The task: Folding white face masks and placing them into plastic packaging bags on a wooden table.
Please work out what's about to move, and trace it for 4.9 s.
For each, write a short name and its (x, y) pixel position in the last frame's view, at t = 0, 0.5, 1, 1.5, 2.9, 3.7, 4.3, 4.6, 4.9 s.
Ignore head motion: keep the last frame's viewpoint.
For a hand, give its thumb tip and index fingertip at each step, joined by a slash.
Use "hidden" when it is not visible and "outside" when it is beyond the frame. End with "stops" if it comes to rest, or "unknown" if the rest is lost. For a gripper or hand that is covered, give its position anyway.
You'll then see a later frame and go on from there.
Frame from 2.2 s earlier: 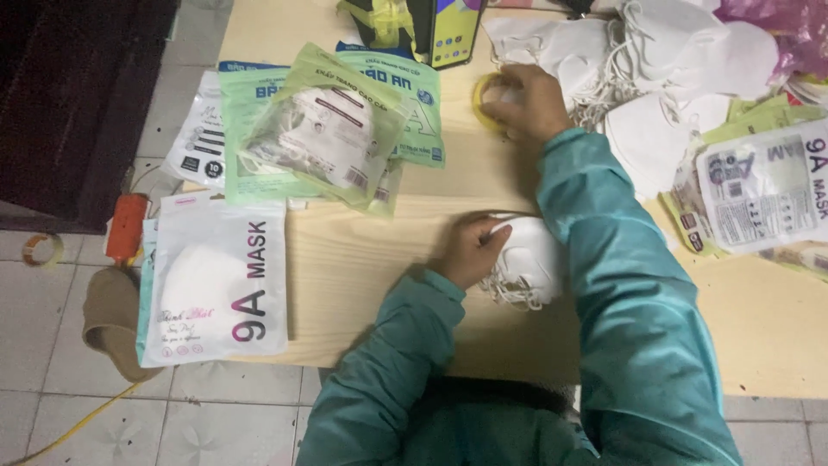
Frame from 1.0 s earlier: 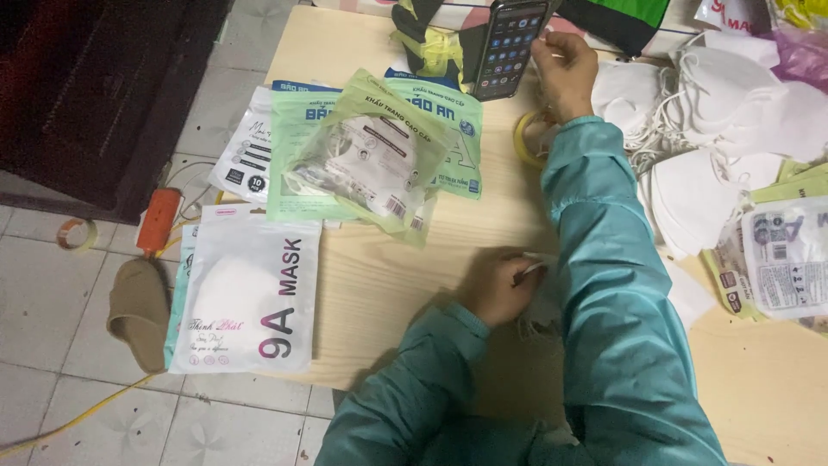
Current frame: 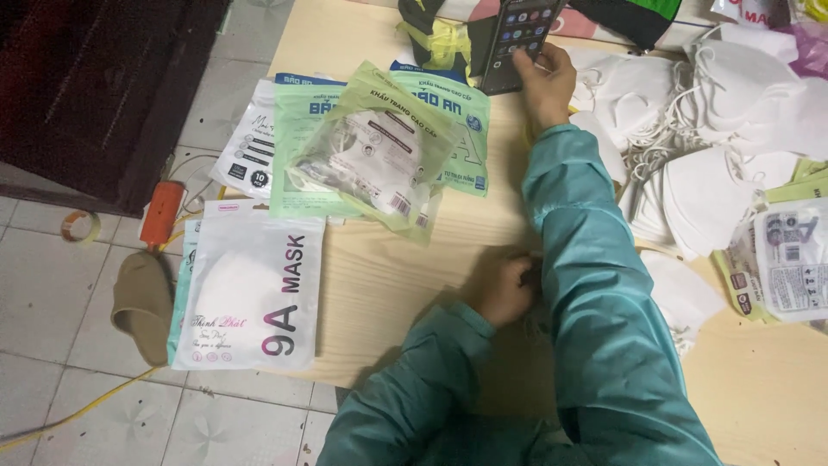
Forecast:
stack of white folded masks: (540, 295) (542, 297) (544, 297) (545, 300) (557, 308) (560, 309) (554, 304) (558, 308) (558, 309)
left hand: (531, 286)/(541, 276) (542, 282)/(547, 272) (535, 287)/(544, 272) (541, 285)/(549, 275) (539, 274)/(541, 270) (533, 273)/(546, 259) (528, 259)/(540, 252) (534, 262)/(550, 263) (540, 267)/(552, 268)
right hand: (517, 49)/(533, 43) (549, 18)/(545, 28) (547, 31)/(550, 34) (546, 36)/(550, 38) (653, 310)/(709, 275) (683, 283)/(715, 281) (566, 297)/(578, 270) (566, 304)/(578, 275) (563, 304)/(573, 274)

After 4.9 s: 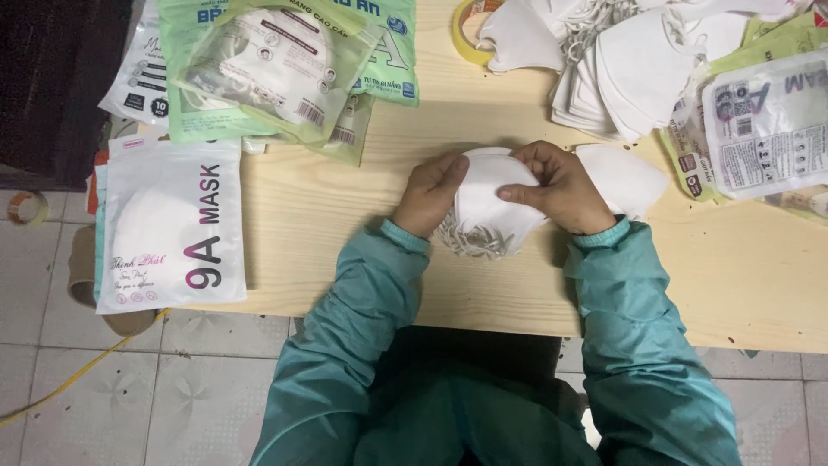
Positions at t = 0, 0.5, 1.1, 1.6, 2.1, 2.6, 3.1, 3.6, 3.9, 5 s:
stack of white folded masks: (493, 199) (492, 200) (483, 196) (477, 199) (497, 195) (494, 192) (488, 191) (496, 184) (490, 186) (464, 173)
left hand: (465, 152)/(482, 157) (471, 161)/(481, 154) (467, 164)/(462, 183) (464, 171)/(472, 172) (475, 166)/(473, 174) (468, 144)/(471, 133) (460, 143)/(469, 141) (455, 143)/(466, 144) (458, 133)/(470, 136) (454, 151)/(461, 157)
right hand: (498, 194)/(508, 163) (496, 183)/(510, 156) outside unknown

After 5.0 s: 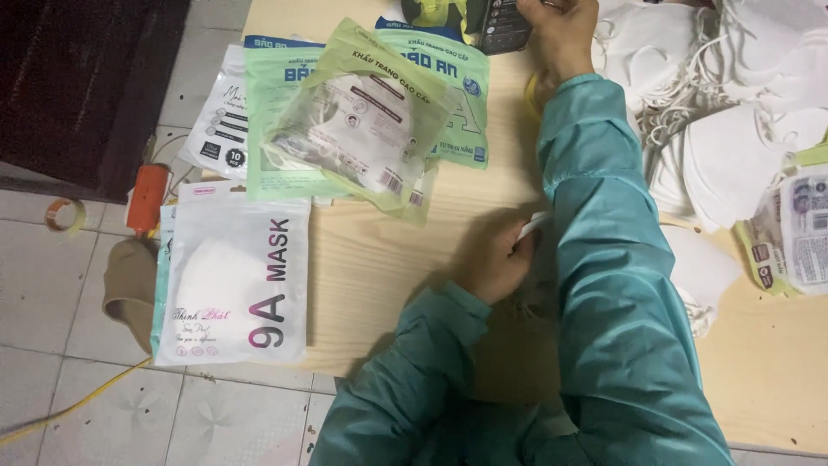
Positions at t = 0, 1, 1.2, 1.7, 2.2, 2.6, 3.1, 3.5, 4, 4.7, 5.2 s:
stack of white folded masks: (540, 259) (566, 266) (562, 270) (563, 290) (561, 290) (562, 293) (561, 268) (555, 276) (556, 278) (507, 226) (512, 230)
bunch of white masks with ear loops: hidden hidden hidden hidden (629, 291) (630, 276) (676, 303) stops
white mask with cut-out ear holes: hidden hidden hidden hidden hidden hidden hidden hidden hidden (635, 232) (604, 248)
left hand: (531, 236)/(537, 242) (532, 216)/(540, 204) (532, 225)/(542, 210) (545, 255)/(561, 256) (540, 250)/(552, 251) (539, 257)/(551, 254) (525, 232)/(537, 226) (522, 231)/(530, 223) (521, 230)/(532, 226) (475, 203)/(479, 193) (484, 208)/(492, 200)
right hand: outside (628, 196)/(637, 174) (629, 218)/(625, 207) (562, 260)/(555, 221) (588, 263)/(593, 224) (601, 246)/(624, 206) (620, 235)/(612, 223) (589, 269)/(580, 239) (580, 272)/(567, 241) (681, 230)/(675, 209) (654, 245)/(638, 219)

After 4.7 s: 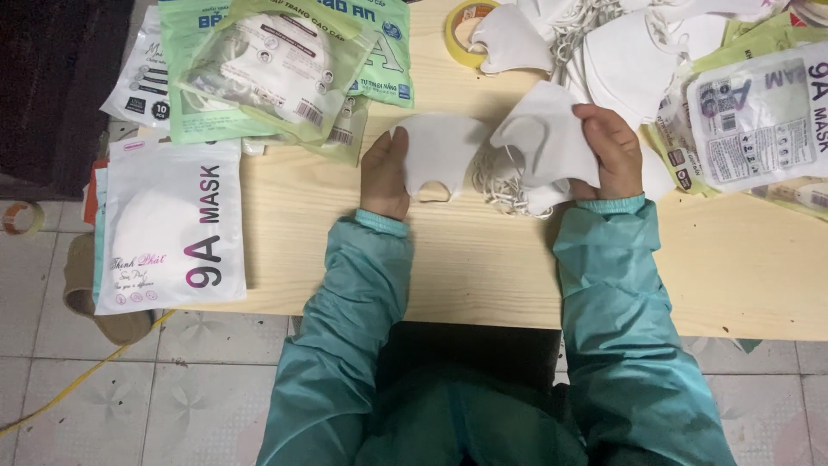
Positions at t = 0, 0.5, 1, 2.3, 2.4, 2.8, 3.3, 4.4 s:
stack of white folded masks: (437, 150) (440, 151) (441, 154) (454, 164) (460, 177) (468, 173) (467, 170) (469, 184)
white mask with cut-out ear holes: (550, 136) (523, 153) (522, 165) (495, 211) (482, 197) (480, 175) (480, 170) (474, 185)
left hand: (402, 129)/(408, 122) (409, 130)/(418, 124) (408, 130)/(419, 124) (432, 142)/(447, 136) (439, 149)/(453, 143) (434, 145)/(449, 133) (421, 139)/(430, 125) (438, 146)/(459, 132)
right hand: (588, 124)/(582, 107) (563, 140)/(550, 121) (553, 159)/(538, 129) (504, 190)/(501, 172) (496, 182)/(495, 161) (504, 152)/(509, 146) (510, 149)/(511, 140) (492, 160)/(494, 155)

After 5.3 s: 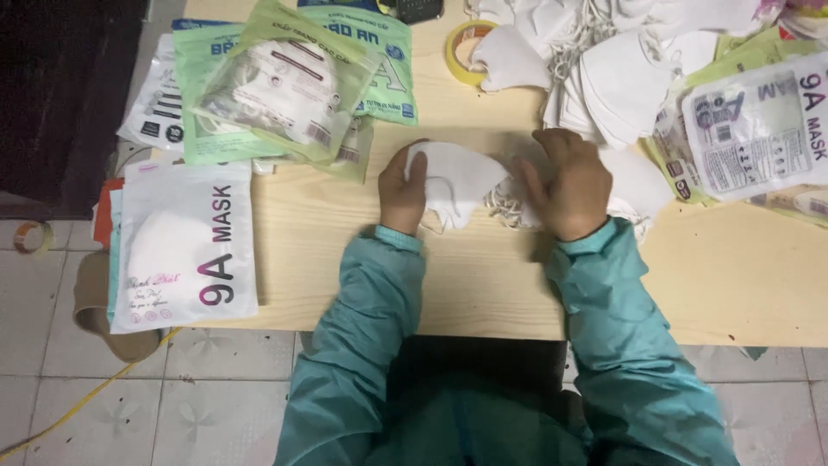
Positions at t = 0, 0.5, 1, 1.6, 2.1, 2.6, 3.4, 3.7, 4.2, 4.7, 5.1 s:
stack of white folded masks: (455, 179) (458, 182) (454, 176) (459, 179) (458, 178) (456, 178) (457, 177) (458, 177) (457, 178) (461, 180) (473, 178)
left hand: (421, 156)/(425, 142) (428, 154)/(434, 142) (430, 151)/(436, 139) (433, 153)/(435, 139) (431, 153)/(436, 139) (432, 150)/(435, 139) (433, 148)/(440, 135) (434, 150)/(441, 139) stops
right hand: (520, 159)/(532, 133) outside outside outside outside (421, 16)/outside outside outside outside outside outside

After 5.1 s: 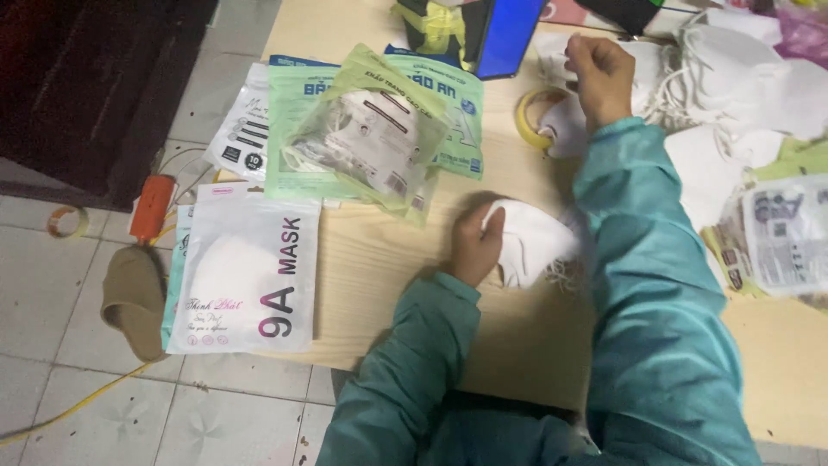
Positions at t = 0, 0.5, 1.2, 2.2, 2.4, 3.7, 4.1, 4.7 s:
stack of white folded masks: (533, 242) (525, 245) (512, 248) (522, 251) (521, 251) (519, 244) stops
left hand: (501, 213)/(504, 203) (500, 210)/(494, 200) (487, 216)/(490, 202) (496, 215)/(499, 204) (496, 214)/(496, 202) (498, 216)/(505, 201) (500, 217)/(494, 201) (501, 217)/(485, 204)
right hand: (572, 36)/(570, 49) (598, 256)/(616, 217) (624, 240)/(633, 230) (569, 229)/(583, 206) (574, 242)/(602, 211) (524, 134)/(510, 114) (532, 85)/(495, 48) (544, 93)/(514, 43)

